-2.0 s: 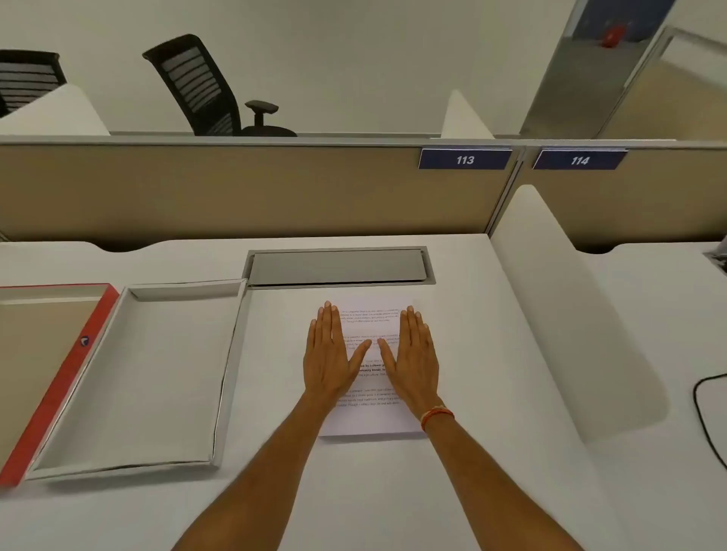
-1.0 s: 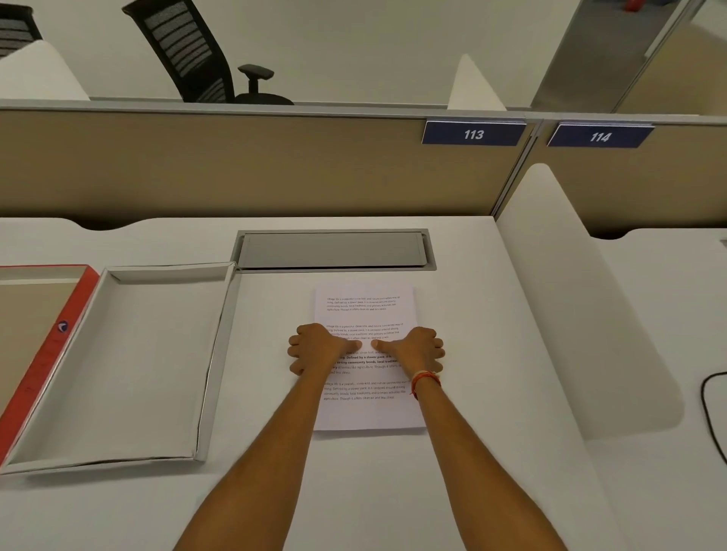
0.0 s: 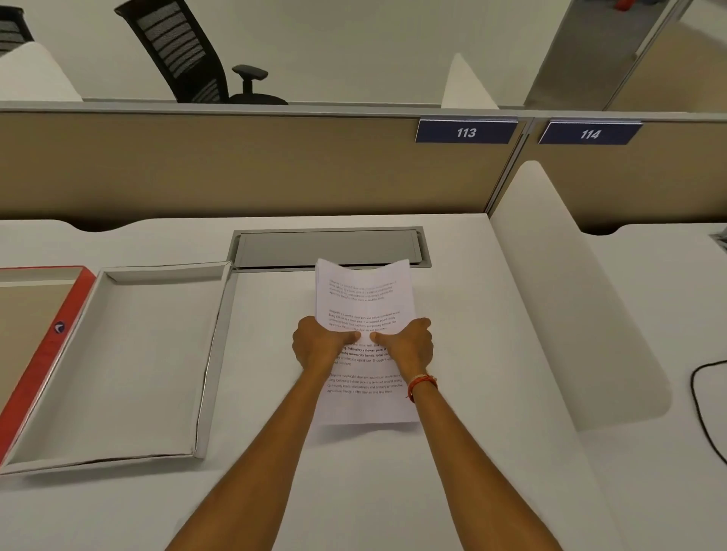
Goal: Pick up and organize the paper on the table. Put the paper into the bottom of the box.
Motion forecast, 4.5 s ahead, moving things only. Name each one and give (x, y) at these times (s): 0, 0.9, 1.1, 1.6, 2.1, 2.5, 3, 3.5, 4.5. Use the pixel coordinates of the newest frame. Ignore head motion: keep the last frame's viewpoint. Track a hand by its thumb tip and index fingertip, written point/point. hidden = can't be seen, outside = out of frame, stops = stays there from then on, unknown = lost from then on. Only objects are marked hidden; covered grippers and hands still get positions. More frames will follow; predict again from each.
stack of printed paper: (366, 342) (372, 311) (373, 314) (369, 315) (369, 309) (369, 301) (356, 308) (294, 325) (123, 344)
left hand: (357, 332)/(332, 329) (358, 308)/(327, 293) (361, 313)/(321, 294) (355, 318)/(307, 294) (349, 314)/(312, 300) (356, 298)/(321, 290) (340, 288)/(307, 282) (276, 308)/(248, 302) (107, 329)/(89, 324)
right hand: (370, 333)/(408, 328) (380, 310)/(427, 306) (380, 311)/(431, 300) (379, 320)/(432, 300) (380, 314)/(428, 301) (376, 301)/(421, 294) (365, 292)/(409, 279) (304, 312)/(347, 299) (136, 331)/(184, 314)

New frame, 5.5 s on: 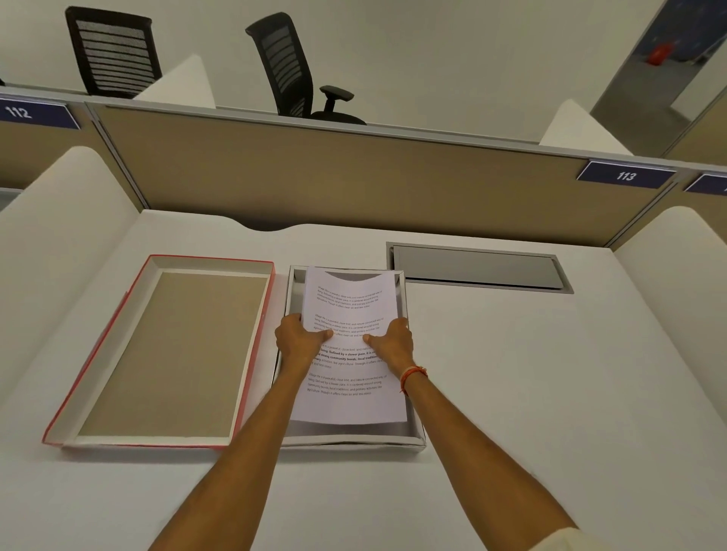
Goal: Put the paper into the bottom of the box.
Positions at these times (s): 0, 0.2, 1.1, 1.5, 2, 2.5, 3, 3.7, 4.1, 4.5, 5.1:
left hand: (332, 331)/(315, 326) (330, 332)/(314, 327) (329, 336)/(310, 329) (329, 341)/(308, 328) (330, 342)/(305, 328) (328, 343)/(302, 340) (330, 344)/(305, 335) (334, 340)/(309, 325) (353, 378)/(348, 371) (353, 384)/(343, 381) (354, 390)/(345, 386)
right hand: (364, 334)/(386, 325) (364, 335)/(384, 326) (371, 339)/(384, 332) (373, 346)/(384, 336) (373, 352)/(388, 336) (370, 352)/(389, 336) (366, 353)/(387, 336) (369, 344)/(389, 328) (363, 305)/(373, 281) (355, 295)/(358, 279) (358, 279)/(351, 290)

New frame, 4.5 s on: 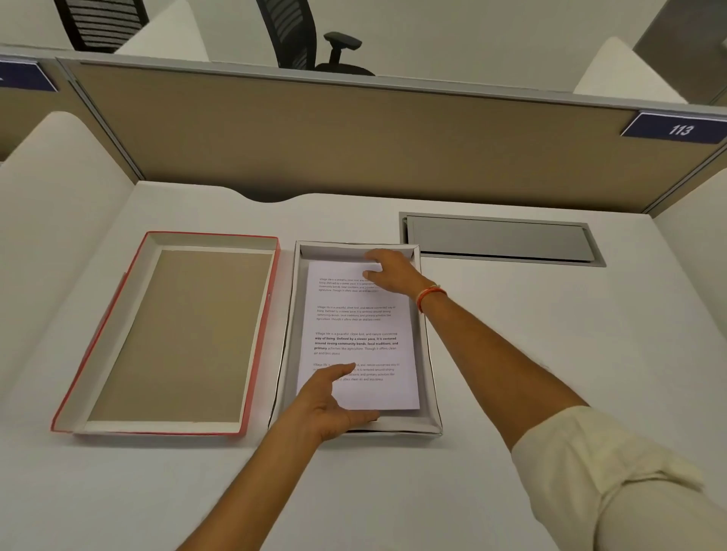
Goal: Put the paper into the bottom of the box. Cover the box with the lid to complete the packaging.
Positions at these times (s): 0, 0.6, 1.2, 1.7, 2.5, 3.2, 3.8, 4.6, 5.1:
red-edged box lid: (191, 332) (191, 332) (191, 332) (191, 332) (191, 332) (194, 332) (180, 327) (209, 320) (239, 311)
left hand: (365, 373)/(355, 368) (367, 378)/(357, 373) (363, 378)/(353, 371) (362, 378)/(351, 371) (264, 330)/(276, 328) (98, 383)/(71, 361) (49, 383)/(48, 365) (113, 338)/(101, 314) (176, 307)/(173, 299)
right hand: (366, 273)/(369, 255) (368, 256)/(362, 267) (364, 259)/(358, 267) (364, 260)/(361, 271) (324, 270)/(325, 264) (227, 391)/(245, 352) (234, 388)/(245, 353) (125, 269)/(142, 264) (234, 263)/(248, 252)

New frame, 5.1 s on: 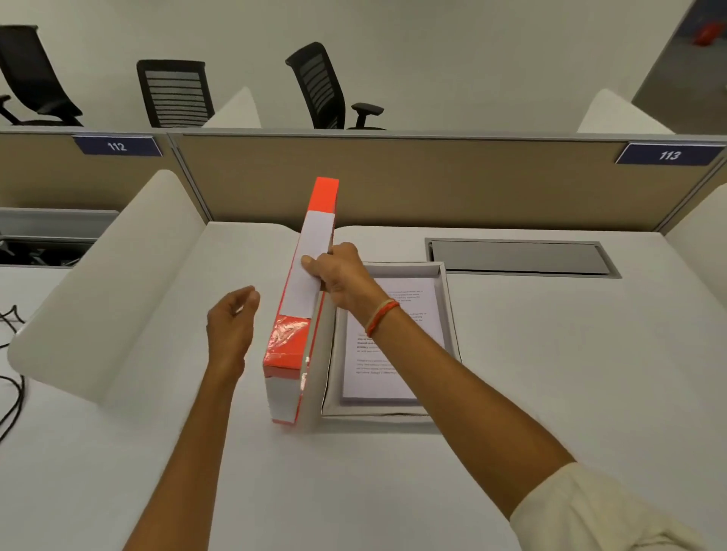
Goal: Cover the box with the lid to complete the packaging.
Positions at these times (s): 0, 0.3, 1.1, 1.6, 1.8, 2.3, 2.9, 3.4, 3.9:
red-edged box lid: (302, 304) (326, 301) (397, 328) (396, 330) (395, 331) (399, 332) stops
left hand: (259, 296)/(253, 295) (284, 323)/(302, 339) (340, 324)/(329, 308) (340, 324)/(329, 308) (340, 324)/(329, 309) (386, 327)/(362, 299) (388, 333)/(367, 308) (387, 334)/(366, 308) (399, 326)/(375, 300)
right hand: (306, 259)/(313, 254) (363, 263)/(355, 263) (464, 312)/(467, 307) (458, 318)/(459, 314) (457, 319)/(458, 315) (417, 330)/(438, 300) (416, 338)/(434, 309) (416, 339)/(434, 310) (427, 331)/(445, 302)

